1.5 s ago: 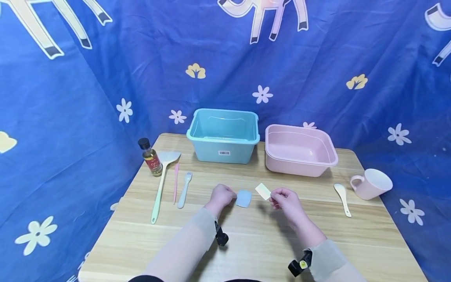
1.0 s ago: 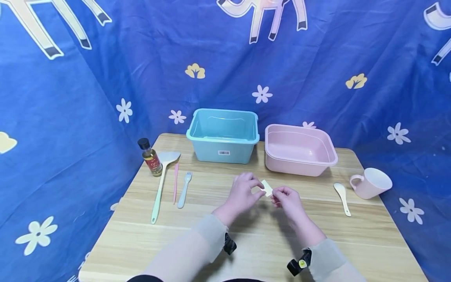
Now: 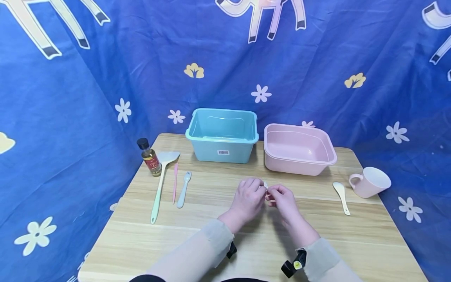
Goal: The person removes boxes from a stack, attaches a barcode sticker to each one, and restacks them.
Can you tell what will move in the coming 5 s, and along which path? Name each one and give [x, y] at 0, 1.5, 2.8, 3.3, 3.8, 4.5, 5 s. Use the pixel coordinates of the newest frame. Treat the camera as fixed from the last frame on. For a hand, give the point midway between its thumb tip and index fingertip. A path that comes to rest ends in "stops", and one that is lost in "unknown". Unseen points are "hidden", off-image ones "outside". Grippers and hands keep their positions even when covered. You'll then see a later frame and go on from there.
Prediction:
white barcode sticker: [266, 186] [282, 187] [298, 170] stops
left hand: [252, 192] [265, 186] [282, 170] [282, 168] stops
right hand: [256, 191] [275, 189] [289, 172] [290, 170] stops

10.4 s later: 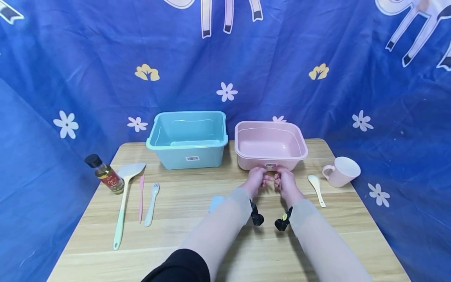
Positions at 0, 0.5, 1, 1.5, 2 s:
white barcode sticker: [271, 166] [271, 166] [271, 166] [278, 165] [269, 141]
pink plastic box: [271, 145] [271, 145] [270, 146] [279, 144] [269, 118]
left hand: [255, 171] [222, 159] [227, 155] [230, 152] [215, 128]
right hand: [264, 170] [303, 165] [295, 153] [306, 150] [306, 123]

